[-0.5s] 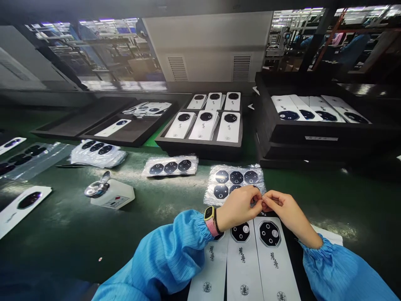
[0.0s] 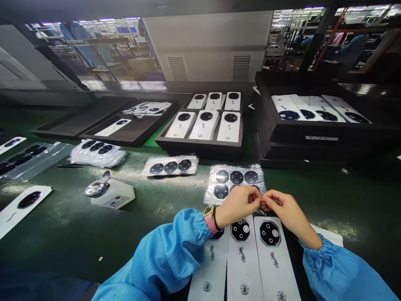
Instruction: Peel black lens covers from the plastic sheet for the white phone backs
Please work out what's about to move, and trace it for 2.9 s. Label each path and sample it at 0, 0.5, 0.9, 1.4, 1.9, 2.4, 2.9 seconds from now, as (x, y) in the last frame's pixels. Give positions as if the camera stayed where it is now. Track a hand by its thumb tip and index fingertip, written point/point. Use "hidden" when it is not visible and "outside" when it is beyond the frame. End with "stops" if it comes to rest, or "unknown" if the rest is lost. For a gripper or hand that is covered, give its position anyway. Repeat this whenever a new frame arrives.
clear protective film: hidden (245, 194) (243, 189) (243, 187) (240, 184) (234, 181) (235, 181)
left hand: (257, 199)/(259, 204) (251, 196)/(254, 199) (247, 192)/(247, 193) (252, 190)/(250, 191) (243, 189)/(246, 187) (231, 178)/(236, 175) (233, 183)/(250, 180)
right hand: (258, 195)/(263, 204) (263, 198)/(265, 207) (269, 206)/(271, 213) (268, 203)/(253, 197) (267, 203)/(257, 198) (268, 204)/(254, 192) (267, 201)/(253, 178)

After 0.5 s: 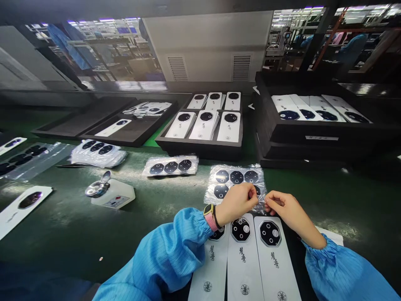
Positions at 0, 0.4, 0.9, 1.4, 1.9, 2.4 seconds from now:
clear protective film: (246, 194) (243, 189) (243, 187) (240, 184) (235, 181) (235, 181)
left hand: (251, 196)/(254, 199) (247, 192)/(247, 193) (252, 190)/(250, 191) (243, 189)/(246, 187) (232, 178)/(236, 175) (233, 184)/(250, 180)
right hand: (263, 198)/(265, 207) (270, 206)/(271, 212) (268, 203)/(253, 197) (267, 203)/(257, 198) (268, 204)/(255, 192) (267, 201)/(253, 178)

